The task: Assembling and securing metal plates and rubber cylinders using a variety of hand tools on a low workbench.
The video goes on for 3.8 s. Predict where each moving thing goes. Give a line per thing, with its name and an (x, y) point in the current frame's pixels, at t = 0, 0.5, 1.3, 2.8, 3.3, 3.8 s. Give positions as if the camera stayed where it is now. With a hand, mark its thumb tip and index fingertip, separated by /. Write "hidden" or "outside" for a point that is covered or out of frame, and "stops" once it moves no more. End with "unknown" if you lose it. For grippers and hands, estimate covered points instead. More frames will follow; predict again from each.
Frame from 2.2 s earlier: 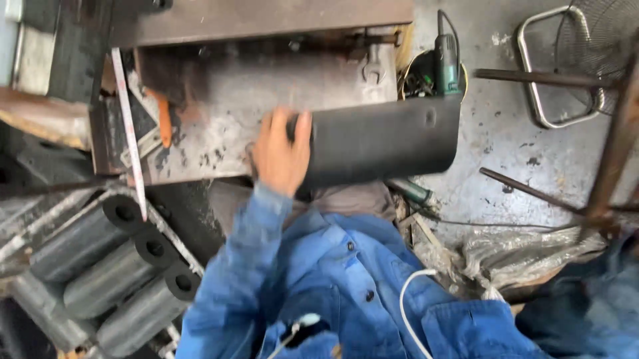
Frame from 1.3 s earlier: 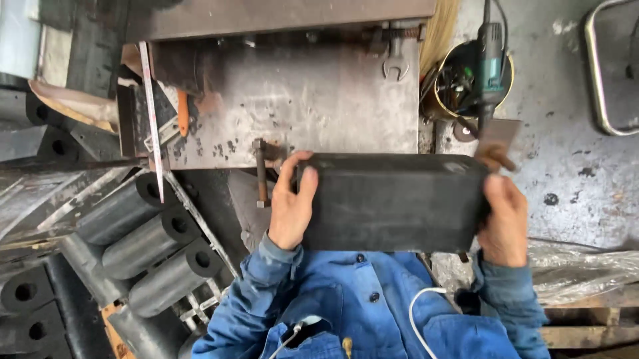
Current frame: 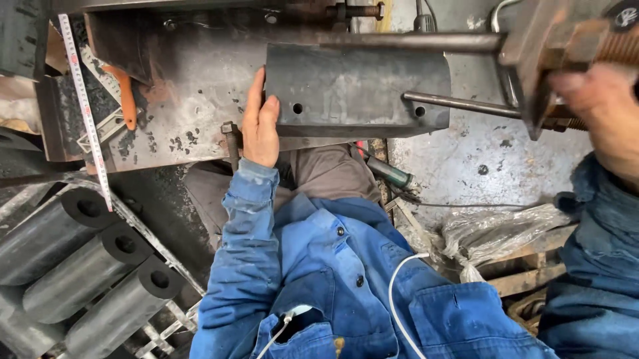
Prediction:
black rubber block with drilled holes: (356, 90) (355, 85) (375, 106) (373, 83) (385, 85) (385, 85)
rusty steel jig with two rods: (534, 65) (438, 60) (352, 65) hidden hidden (419, 12)
left hand: (270, 102)/(262, 70) (270, 96)/(263, 69) (274, 105)/(266, 77) (272, 107)/(256, 78) (267, 148)/(261, 131) (289, 178)/(286, 162)
right hand: (593, 90)/(588, 105) (514, 78)/(515, 50) (372, 75)/(358, 52) unknown

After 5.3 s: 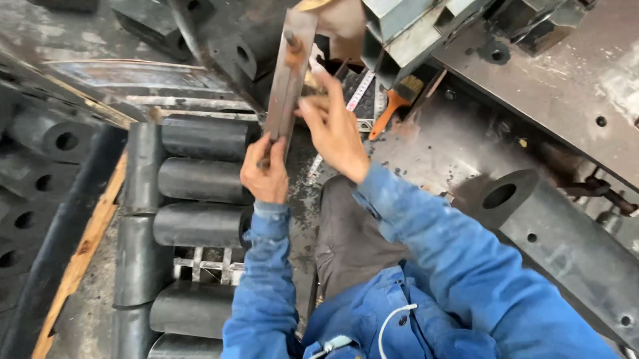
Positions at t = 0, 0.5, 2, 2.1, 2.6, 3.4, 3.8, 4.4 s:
black rubber block with drilled holes: (569, 254) (569, 254) (612, 270) (609, 278) (542, 306) (269, 261) (241, 247) (162, 200)
rusty steel jig with two rods: (287, 88) (340, 69) (338, 103) stops
left hand: (281, 140)/(272, 130) (327, 104)/(318, 99) (607, 244)/(560, 221) (613, 250)/(568, 228) (519, 354)/(478, 312) (224, 314)/(229, 299) (228, 288)/(237, 279) (158, 240)/(162, 236)
right hand: (303, 108)/(312, 83) (346, 160)/(343, 148) outside unknown

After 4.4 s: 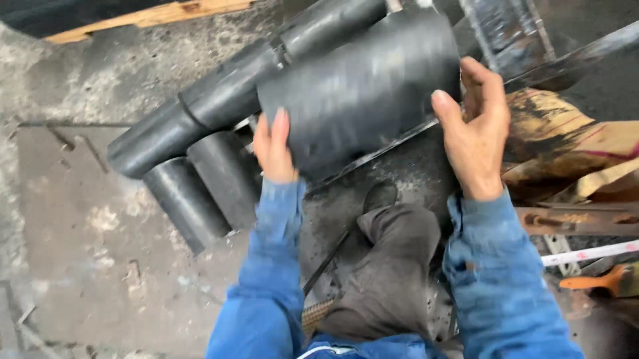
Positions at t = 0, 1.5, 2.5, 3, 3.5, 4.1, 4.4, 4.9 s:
black rubber block with drilled holes: (359, 92) outside stops
black rubber block: (226, 177) (240, 143) (286, 185) (287, 212) outside outside outside outside
left hand: (281, 115)/(283, 106) (250, 183)/(261, 178) (267, 224)/(279, 219) (278, 214)/(236, 216) outside outside outside outside
right hand: (438, 108)/(461, 75) (447, 282)/(449, 264) (437, 288)/(433, 270) (457, 299)/(447, 274) (592, 327)/(540, 294) outside outside outside

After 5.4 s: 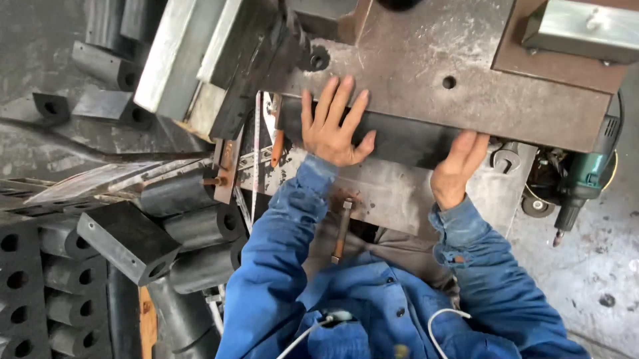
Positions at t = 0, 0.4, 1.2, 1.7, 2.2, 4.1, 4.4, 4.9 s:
black rubber block: (384, 135) (379, 146) (378, 135) (363, 113) stops
long galvanized square tube spacer: (205, 62) (205, 62) (206, 132) (414, 201) (401, 202) (354, 154) (352, 154) (356, 158)
square tube spacer on rusty plate: (579, 35) (579, 35) (579, 35) (579, 35) hidden hidden (512, 196) (463, 149)
left hand: (373, 137)/(364, 100) (319, 102)/(290, 76) (238, 168)/(168, 152) (379, 252)/(360, 197) (397, 232)/(395, 213) (320, 168)/(286, 136) (318, 168)/(288, 137) (331, 179)/(287, 144)
right hand: (459, 146)/(476, 130) (441, 143)/(467, 123) (441, 137)/(473, 115) (407, 266)/(440, 208) (431, 239)/(434, 197) unknown

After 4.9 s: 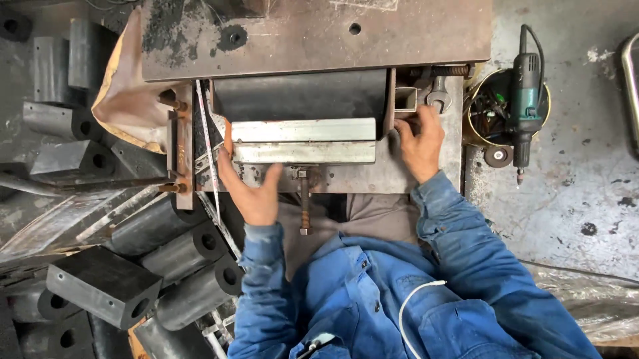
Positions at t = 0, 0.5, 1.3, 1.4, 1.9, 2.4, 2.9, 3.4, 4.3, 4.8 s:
long galvanized square tube spacer: (304, 142) (312, 134) (308, 128) stops
square tube spacer on rusty plate: (401, 100) (397, 65) stops
open-end steel wrench: (438, 95) (438, 95) (438, 95) (438, 95) (438, 95) (438, 95) (438, 95) (438, 95) (492, 136) (481, 123)
dark steel clamp bolt: (451, 71) (453, 66) (456, 58) (461, 59) (461, 66) (456, 65) (454, 65) (448, 72) stops
left hand: (283, 168)/(227, 147) (354, 167)/(325, 99) (307, 224)/(322, 224) (313, 222)/(313, 220) (311, 222)/(320, 216) (315, 222)/(322, 221) (303, 217)/(321, 221) (304, 212)/(322, 225) (320, 207)/(319, 220) (320, 204)/(319, 216)
right hand: (400, 122)/(413, 103) (423, 91)/(431, 85) (484, 49)/(468, 50) (484, 58)/(473, 60) (480, 55)/(469, 64) (481, 56)/(467, 59) (468, 58)/(462, 59) (467, 84)/(470, 77) (502, 169)/(499, 166) (494, 150)/(500, 143)

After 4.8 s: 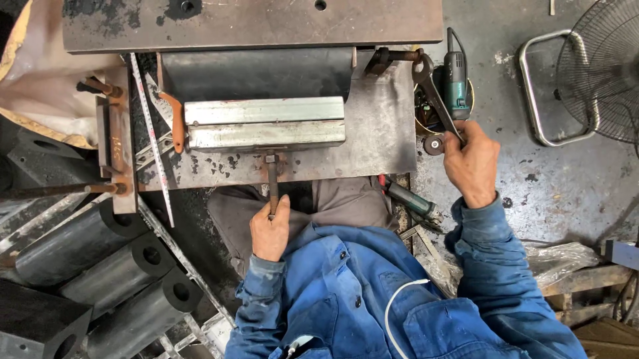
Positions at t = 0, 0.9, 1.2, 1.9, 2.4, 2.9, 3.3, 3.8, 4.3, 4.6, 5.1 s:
open-end steel wrench: (439, 105) hidden hidden (443, 67) outside (354, 94) (243, 183) (195, 194) (292, 210) (342, 201) (233, 180)
long rusty clamp bolt: (273, 186) (264, 186) (267, 186) (269, 177) (275, 181) (291, 156) (288, 173) (278, 145) (266, 167) (266, 167) (273, 175)
dark steel clamp bolt: (401, 56) hidden hidden (401, 32) (415, 23) (392, 41) stops
left hand: (285, 198)/(284, 211) (278, 187)/(283, 203) (280, 184)/(285, 200) (283, 180)/(287, 196) (286, 187)/(292, 201) (292, 184)/(297, 203) (282, 188)/(294, 183) (240, 207)/(279, 184) (236, 206)/(276, 182) (241, 200)/(285, 176) (239, 204)/(287, 177)
right hand: (450, 131)/(455, 125) outside (423, 11)/(420, 4) (449, 110)/(443, 118) outside unknown

